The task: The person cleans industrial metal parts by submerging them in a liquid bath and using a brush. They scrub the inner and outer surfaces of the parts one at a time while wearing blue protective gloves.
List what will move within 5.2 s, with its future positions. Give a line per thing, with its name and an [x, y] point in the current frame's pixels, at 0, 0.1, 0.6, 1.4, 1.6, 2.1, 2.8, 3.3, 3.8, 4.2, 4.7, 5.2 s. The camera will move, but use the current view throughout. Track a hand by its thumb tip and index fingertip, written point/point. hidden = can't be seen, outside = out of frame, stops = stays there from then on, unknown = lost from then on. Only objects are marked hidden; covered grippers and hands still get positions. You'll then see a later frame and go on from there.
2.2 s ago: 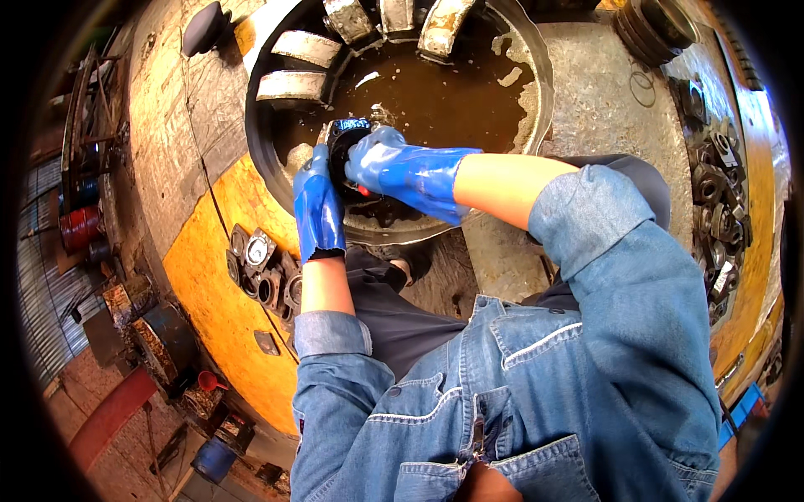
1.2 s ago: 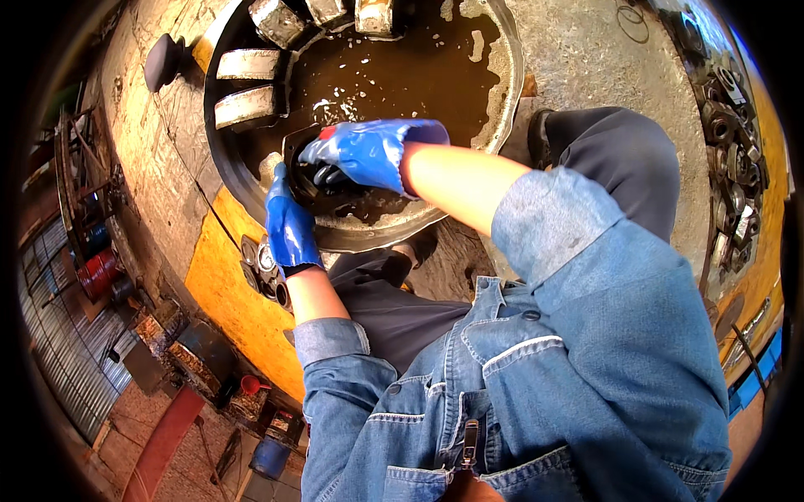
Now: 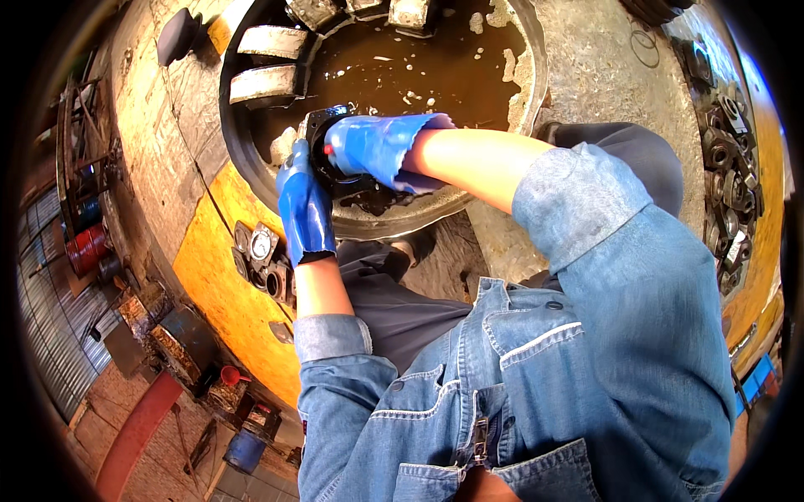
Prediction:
red-handled brush: [329, 151] [334, 134] [357, 134] [341, 134] [336, 134] [324, 134] [351, 127] [341, 176] [335, 150] [330, 129] [361, 134] [343, 183]
right hand: [339, 170]/[342, 161] [335, 163]/[338, 155] [329, 142]/[341, 129] [356, 172]/[356, 169] [344, 162]/[348, 157] [351, 156]/[347, 147] [336, 156]/[342, 127] [357, 169]/[349, 160] [338, 170]/[343, 167] [352, 173]/[345, 160] [343, 135]/[345, 132] [368, 172]/[361, 167]

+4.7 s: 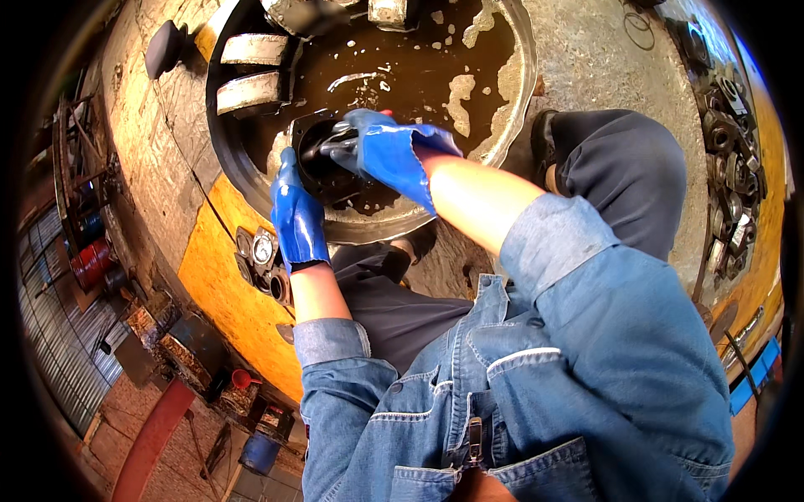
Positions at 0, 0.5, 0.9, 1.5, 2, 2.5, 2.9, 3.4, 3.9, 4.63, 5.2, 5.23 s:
square metal bearing housing: [324, 157] [320, 157] [324, 150] [340, 137] [336, 124] [344, 108] [340, 112] [342, 109] [342, 109] [341, 111] stops
red-handled brush: [352, 133] [337, 184] [369, 176] [341, 136] [348, 110] [349, 119] [380, 139] [356, 110] [370, 133] [342, 124] [372, 134] [372, 130]
left hand: [286, 148]/[310, 142] [290, 147]/[314, 140] [294, 145]/[311, 142] [309, 132]/[314, 143] [320, 126]/[318, 136] [328, 118]/[317, 134] [329, 116]/[324, 130] [329, 119]/[329, 131] [330, 117]/[328, 125] [328, 119]/[325, 129] stops
right hand: [333, 136]/[336, 132] [361, 172]/[354, 167] [345, 168]/[344, 156] [338, 157]/[333, 142] [353, 136]/[363, 116] [357, 146]/[366, 129] [380, 121]/[355, 108] [356, 146]/[362, 132] [381, 129]/[374, 119] [351, 162]/[364, 138] [371, 124]/[361, 114] [375, 124]/[365, 113]

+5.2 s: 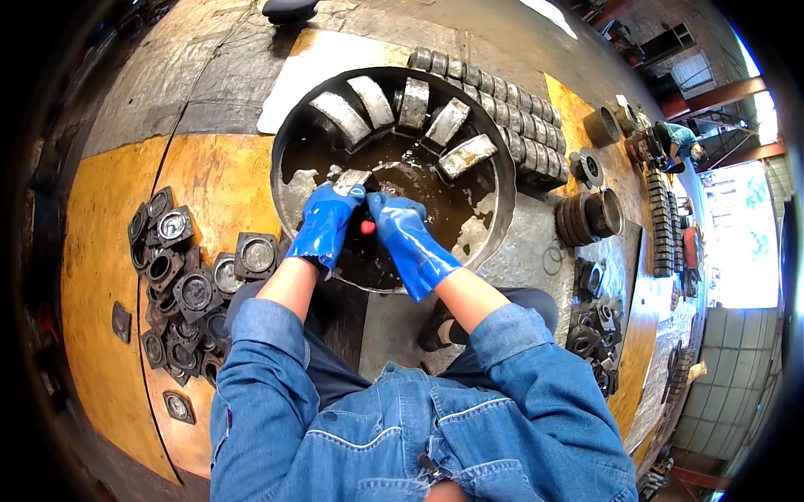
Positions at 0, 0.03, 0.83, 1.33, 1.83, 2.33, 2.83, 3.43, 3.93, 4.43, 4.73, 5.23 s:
square metal bearing housing: [356, 190] [353, 189] [352, 188] [355, 190] [382, 202] [403, 222] [393, 225] [397, 225] [397, 225] [397, 225] [397, 225] [388, 224]
red-handled brush: [369, 222] [370, 220] [370, 217] [418, 215] [436, 213] [444, 225] [436, 225] [440, 223] [430, 182] [438, 189] [405, 178] [405, 212]
left hand: [358, 187]/[336, 189] [359, 186]/[336, 188] [361, 186]/[340, 190] [366, 201]/[340, 190] [378, 221]/[359, 195] [383, 236]/[382, 196] [372, 191]/[365, 181] [353, 162]/[366, 170] [359, 154]/[369, 164] [381, 178]/[392, 191] [373, 226]/[385, 244] [359, 226]/[370, 210]
right hand: [377, 216]/[372, 205] [378, 218]/[374, 206] [369, 223]/[374, 213] [407, 202]/[402, 212] [437, 208]/[426, 209] [443, 213]/[434, 214] [423, 221]/[419, 231] [430, 214]/[420, 219] [427, 182]/[426, 187] [435, 184]/[428, 188] [389, 177]/[391, 180] [395, 212]/[399, 217]

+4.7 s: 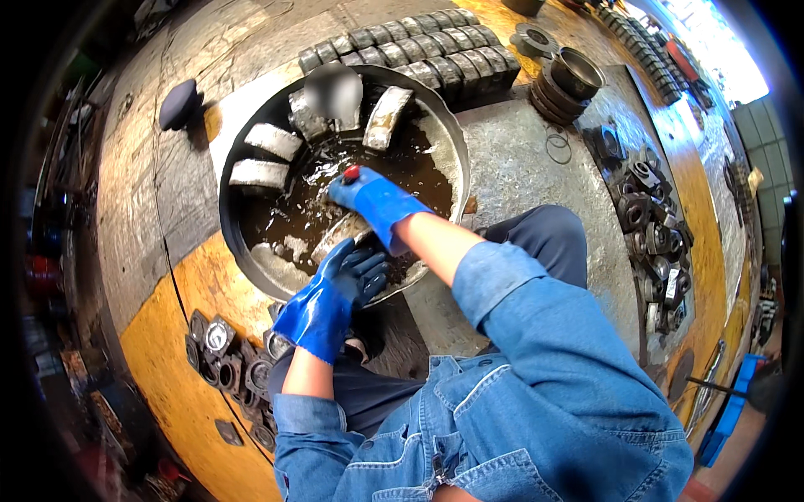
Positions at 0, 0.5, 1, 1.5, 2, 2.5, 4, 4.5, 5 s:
square metal bearing housing: [345, 238] [341, 242] [339, 244] [342, 233] [346, 234] [345, 234] [314, 249] [308, 253] [309, 257]
red-handled brush: [344, 181] [370, 207] [370, 170] [374, 189] [374, 171] [375, 185] [368, 193] [344, 270] [362, 255]
left hand: [347, 241]/[371, 247] [337, 248]/[338, 227] [357, 238]/[359, 240] [366, 245]/[355, 253] [370, 249]/[347, 245] [373, 252]/[357, 245] [310, 234]/[314, 230] [293, 245]/[288, 233] [304, 233]/[310, 232]
right hand: [328, 192]/[336, 191] [359, 214]/[370, 214] [367, 166]/[361, 176] [368, 193]/[376, 201] [373, 168]/[360, 176] [367, 194]/[375, 200] [356, 196]/[369, 199] [328, 271]/[321, 267] [355, 259]/[339, 250]

